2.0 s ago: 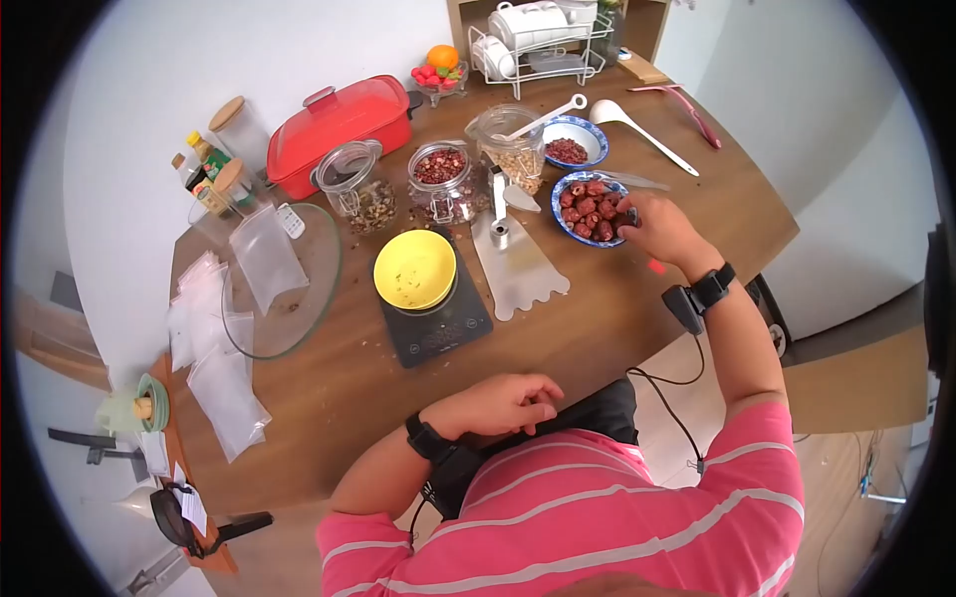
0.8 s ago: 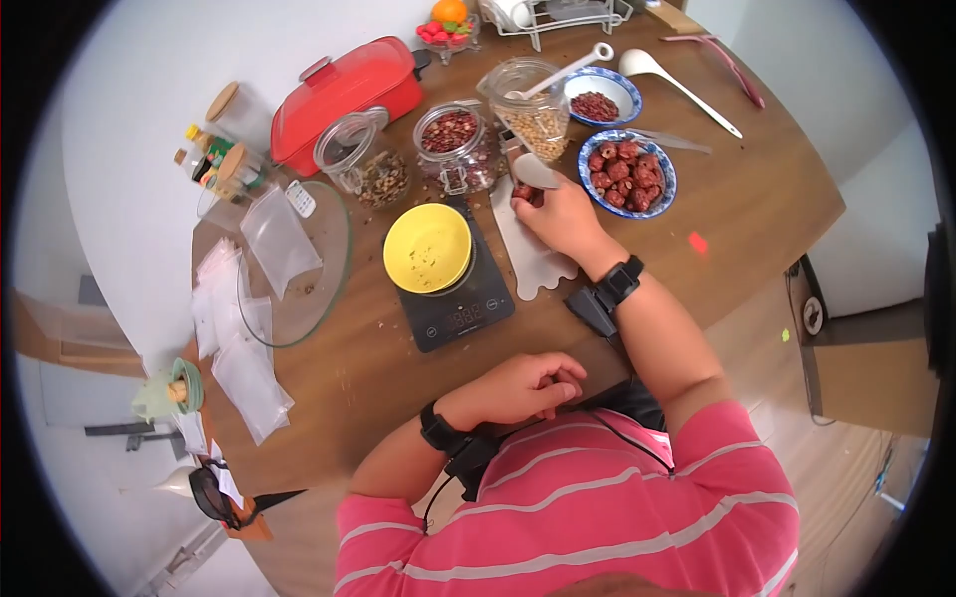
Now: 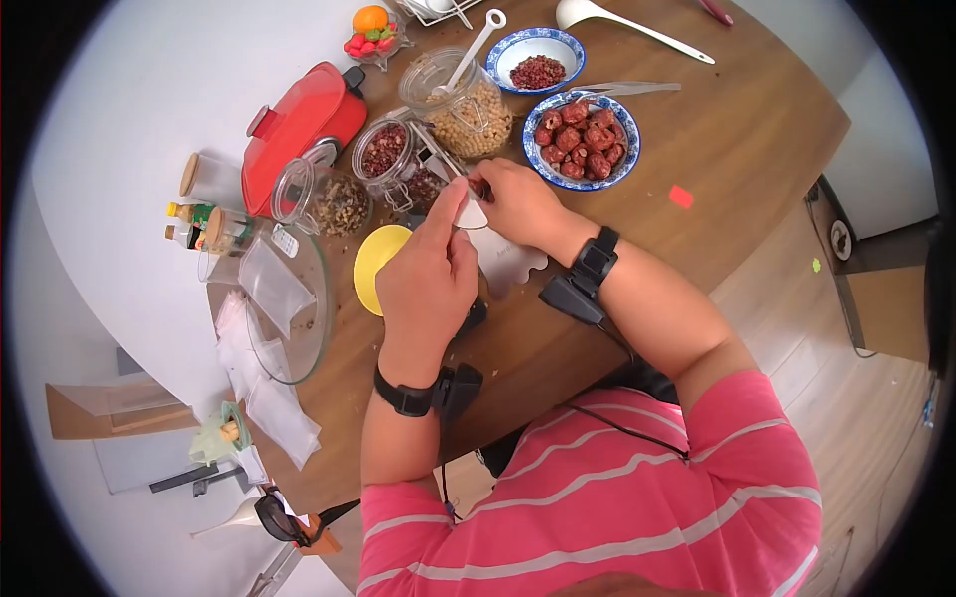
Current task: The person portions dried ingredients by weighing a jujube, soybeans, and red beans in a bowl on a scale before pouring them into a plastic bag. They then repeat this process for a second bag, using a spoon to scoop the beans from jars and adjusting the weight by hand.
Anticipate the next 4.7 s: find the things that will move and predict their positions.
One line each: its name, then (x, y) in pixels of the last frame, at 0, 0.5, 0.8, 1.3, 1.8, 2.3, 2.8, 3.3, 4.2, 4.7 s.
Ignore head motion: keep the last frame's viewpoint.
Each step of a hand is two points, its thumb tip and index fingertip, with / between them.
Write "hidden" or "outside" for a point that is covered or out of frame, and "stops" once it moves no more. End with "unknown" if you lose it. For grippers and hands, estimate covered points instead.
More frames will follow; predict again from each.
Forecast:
dried red jujube: (481, 188) (484, 193) (477, 223) (396, 280) stops
white long-handled spoon with ring end: (469, 55) (469, 55) (469, 55) (469, 55) (469, 55) (453, 49) (427, 89) (433, 56) (432, 50) (448, 56)
left hand: (459, 235)/(457, 181) (361, 300)/(339, 276) (360, 320)/(344, 307) (372, 326)/(363, 312) (364, 327)/(356, 320) (559, 366)/(564, 346) (556, 359)/(561, 342) stops
right hand: (472, 204)/(478, 186) (473, 206)/(478, 189) (454, 262)/(454, 238) (379, 292)/(379, 269) (508, 75)/(516, 76) (445, 26)/(470, 28) (412, 78)/(427, 72) (420, 36)/(437, 30) (431, 28)/(450, 30) (456, 24)/(468, 31)

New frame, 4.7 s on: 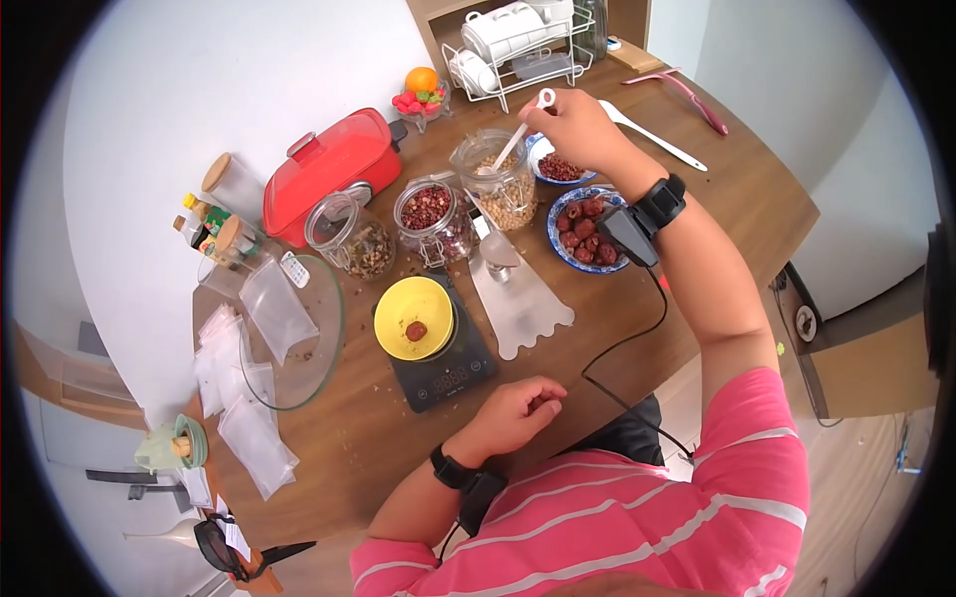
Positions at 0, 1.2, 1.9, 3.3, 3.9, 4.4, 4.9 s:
small yellow bowl: (414, 318) (414, 318) (414, 318) (468, 336) (420, 366) (413, 375) (373, 376)
dried red jujube: (417, 330) (417, 330) (417, 330) (465, 350) (418, 386) (422, 389) hidden
white long-handled spoon with ring end: (514, 140) (549, 139) (526, 149) (532, 143) stops
clear plastic zip bag: (258, 449) (258, 449) (258, 449) (268, 449) (403, 429) (410, 422) (394, 417)
left hand: (556, 406)/(561, 393) (554, 411)/(558, 397) (359, 394)/(356, 385) (270, 436)/(265, 423) (397, 431)/(399, 423) (409, 423)/(410, 415) (389, 430)/(387, 419)
right hand: (526, 115)/(529, 121) (589, 120)/(584, 124) (553, 131)/(552, 133) (491, 330)/(492, 312) (436, 359)/(450, 331) (424, 391)/(442, 332) (402, 408)/(388, 337)

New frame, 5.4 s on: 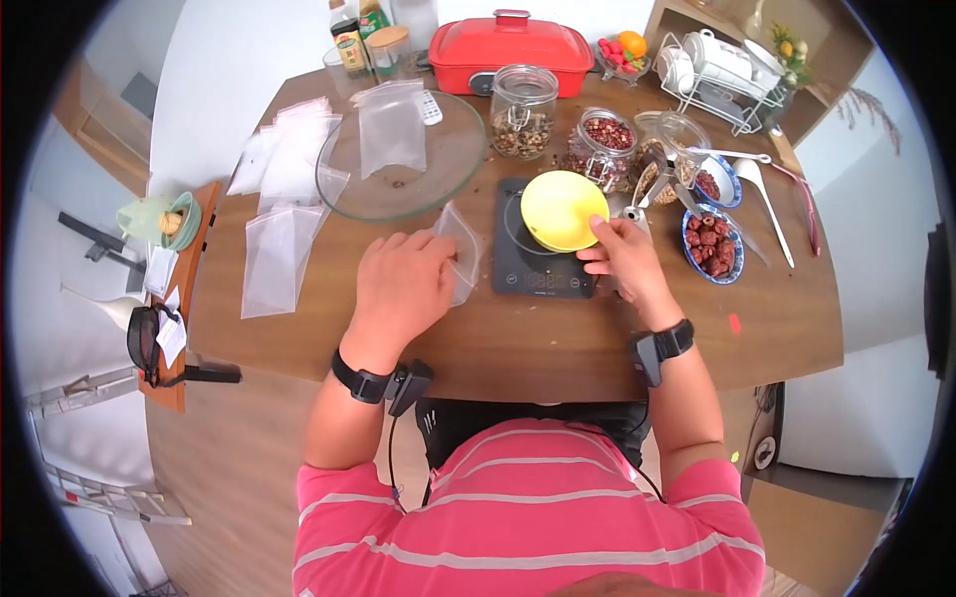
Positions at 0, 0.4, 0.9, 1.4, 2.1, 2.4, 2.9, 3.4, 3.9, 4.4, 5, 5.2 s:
small yellow bowl: (565, 210) (556, 207) (556, 207) (556, 207) (556, 207) (556, 207) (556, 207) (556, 207) (556, 208) (584, 243) (544, 215) (522, 209)
white long-handled spoon with ring end: (723, 152) (723, 152) (723, 154) (732, 155) (654, 234) (616, 234) (741, 160) (720, 150) stops
clear plastic zip bag: (442, 264) (435, 258) (436, 264) (436, 264) (436, 264) (436, 264) (436, 264) (436, 264) (436, 264) (445, 262) (469, 270) (466, 262)
spoonful of soybeans: hidden hidden hidden (673, 133) (577, 211) (566, 205) (549, 223) (549, 223) (552, 224) (578, 266) (543, 221) hidden
left hand: (442, 263)/(451, 257) (485, 268)/(494, 250) (598, 366)/(606, 360) (577, 352)/(583, 341) (578, 350)/(587, 336) (577, 350)/(586, 337) (579, 350)/(587, 338) (579, 350)/(587, 338) (572, 351)/(580, 339) (479, 258)/(488, 248) (507, 262)/(512, 253) (499, 257)/(505, 244)
right hand: (592, 215)/(592, 226) (654, 255)/(649, 255) (733, 145)/(724, 147) (755, 163)/(744, 159) (693, 252)/(684, 241) (629, 256)/(626, 245) (768, 189)/(762, 178) (738, 199)/(737, 190) (586, 211)/(596, 214) (615, 233)/(612, 232) (547, 253)/(580, 193) (530, 277)/(552, 189)

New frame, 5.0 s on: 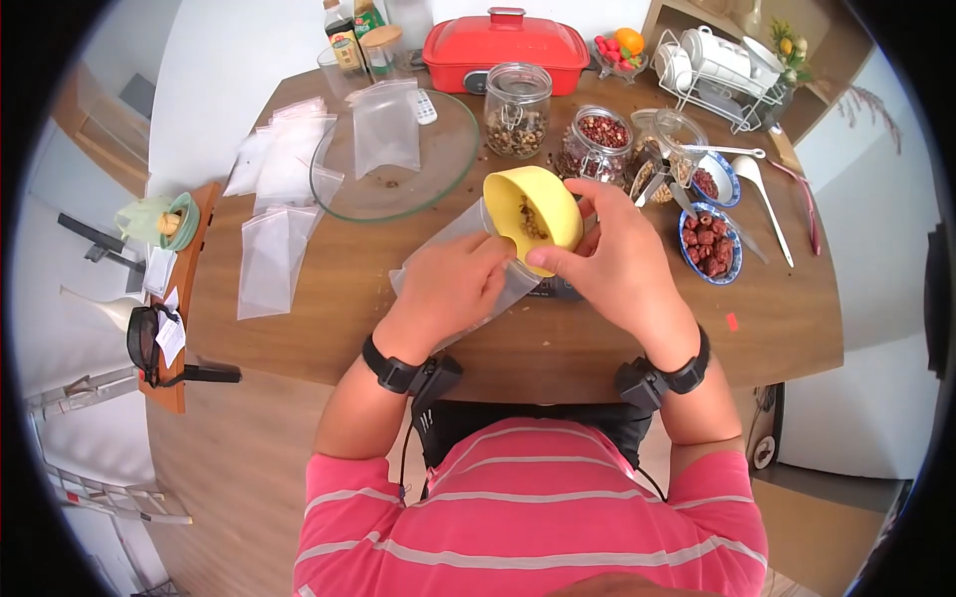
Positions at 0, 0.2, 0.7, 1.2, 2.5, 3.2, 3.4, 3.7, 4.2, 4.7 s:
small yellow bowl: (533, 216) (511, 210) (553, 203) (551, 216) stops
white long-handled spoon with ring end: (719, 149) (719, 149) (719, 149) (719, 149) (657, 109) (648, 110) (648, 109) (648, 116) stops
clear plastic zip bag: (460, 272) (456, 264) (401, 235) (418, 261) stops
left hand: (498, 263)/(503, 255) (489, 259)/(496, 245) (407, 234)/(405, 234) (521, 272)/(527, 265) (628, 390)/(628, 392) stops
right hand: (536, 255)/(571, 193) (518, 280)/(541, 190) (579, 209)/(593, 201) (592, 229)/(594, 227) (683, 97)/(678, 101) (669, 93)/(673, 105) (668, 96)/(670, 107) (677, 105)/(676, 113) (680, 108)/(676, 116) (680, 116)/(673, 123)

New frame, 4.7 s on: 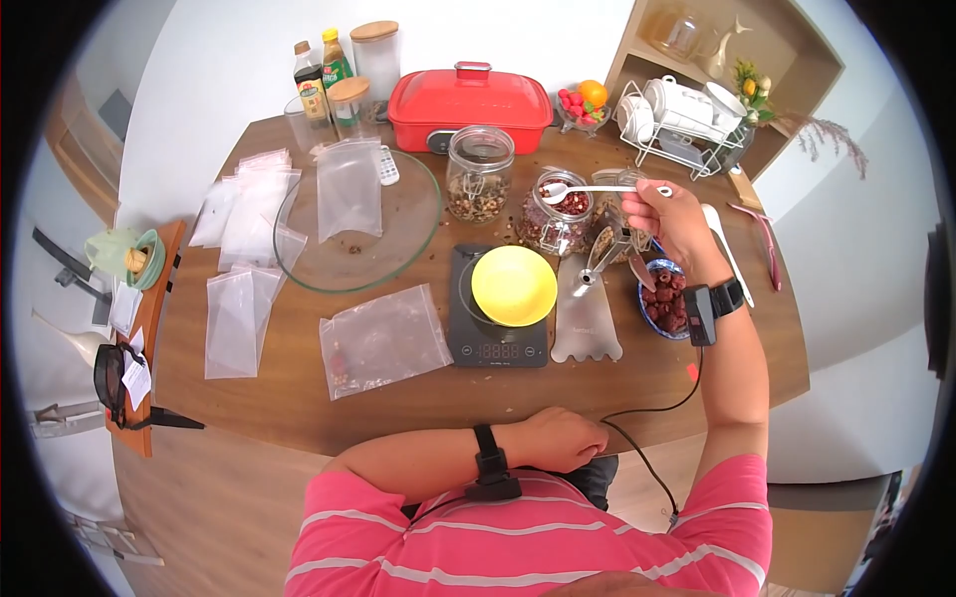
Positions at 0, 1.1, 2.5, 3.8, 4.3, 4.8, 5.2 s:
small yellow bowl: (514, 285) (514, 285) (514, 285) (528, 291) (453, 281) (487, 267) (511, 275)
white long-handled spoon with ring end: (603, 188) (649, 235) (682, 220) (676, 215) stops
clear plastic zip bag: (382, 340) (382, 340) (382, 340) (378, 331) (393, 320) (390, 326) (367, 335)
spoonful of red beans: (548, 194) (578, 221) (501, 305) (521, 319) (451, 287) hidden hidden
left hand: (591, 449)/(592, 450) (591, 450)/(594, 449) (592, 448)/(593, 448) (425, 320)/(429, 317) (420, 301)/(427, 294) (410, 301)/(419, 296) (442, 314)/(449, 293)
right hand: (641, 182)/(634, 188) (715, 251)/(700, 248) (709, 232)/(709, 227) (560, 285)/(552, 284) (456, 332)/(493, 270) (501, 296)/(532, 263) (542, 276)/(545, 278)

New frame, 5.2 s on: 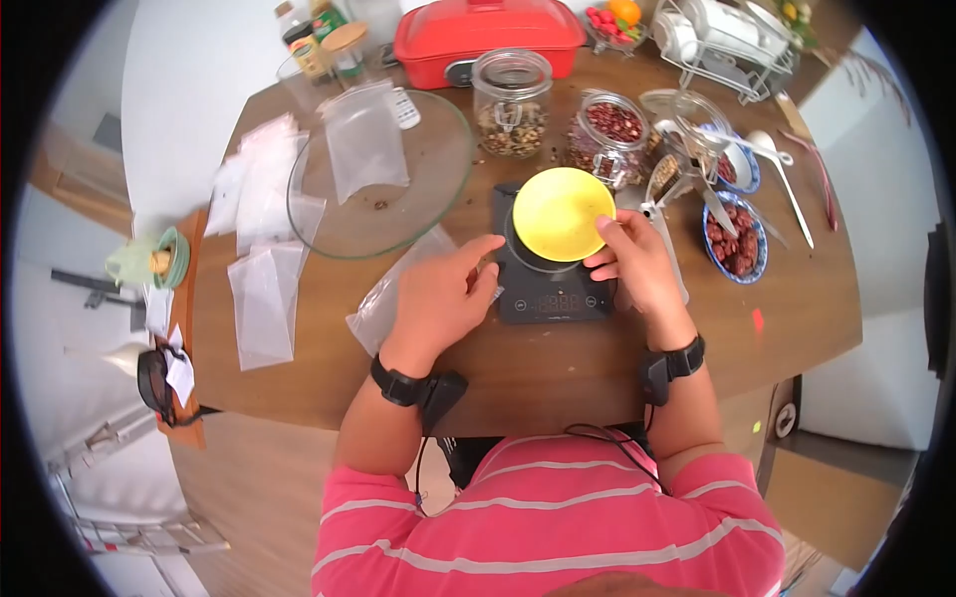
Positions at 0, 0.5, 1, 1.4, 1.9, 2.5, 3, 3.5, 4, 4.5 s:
white long-handled spoon with ring end: (744, 143) (744, 143) (744, 143) (740, 120) (559, 36) (512, 82) (529, 78) (551, 66) (556, 59) (576, 51)
left hand: (489, 270)/(494, 244) (519, 286)/(528, 244) (498, 265)/(500, 240) (490, 262)/(491, 243) (488, 266)/(490, 252) (483, 268)/(486, 256) (486, 268)/(489, 257) (488, 268)/(490, 259) (487, 270)/(490, 259) (495, 269)/(496, 258)
right hand: (601, 216)/(602, 217) (594, 229)/(608, 221) (763, 182)/(754, 189) (771, 122)/(762, 117) outside/(594, 2) (515, 46)/(526, 56) (545, 46)/(539, 54) (578, 42)/(573, 47) (596, 38)/(592, 40) (628, 38)/(622, 39)

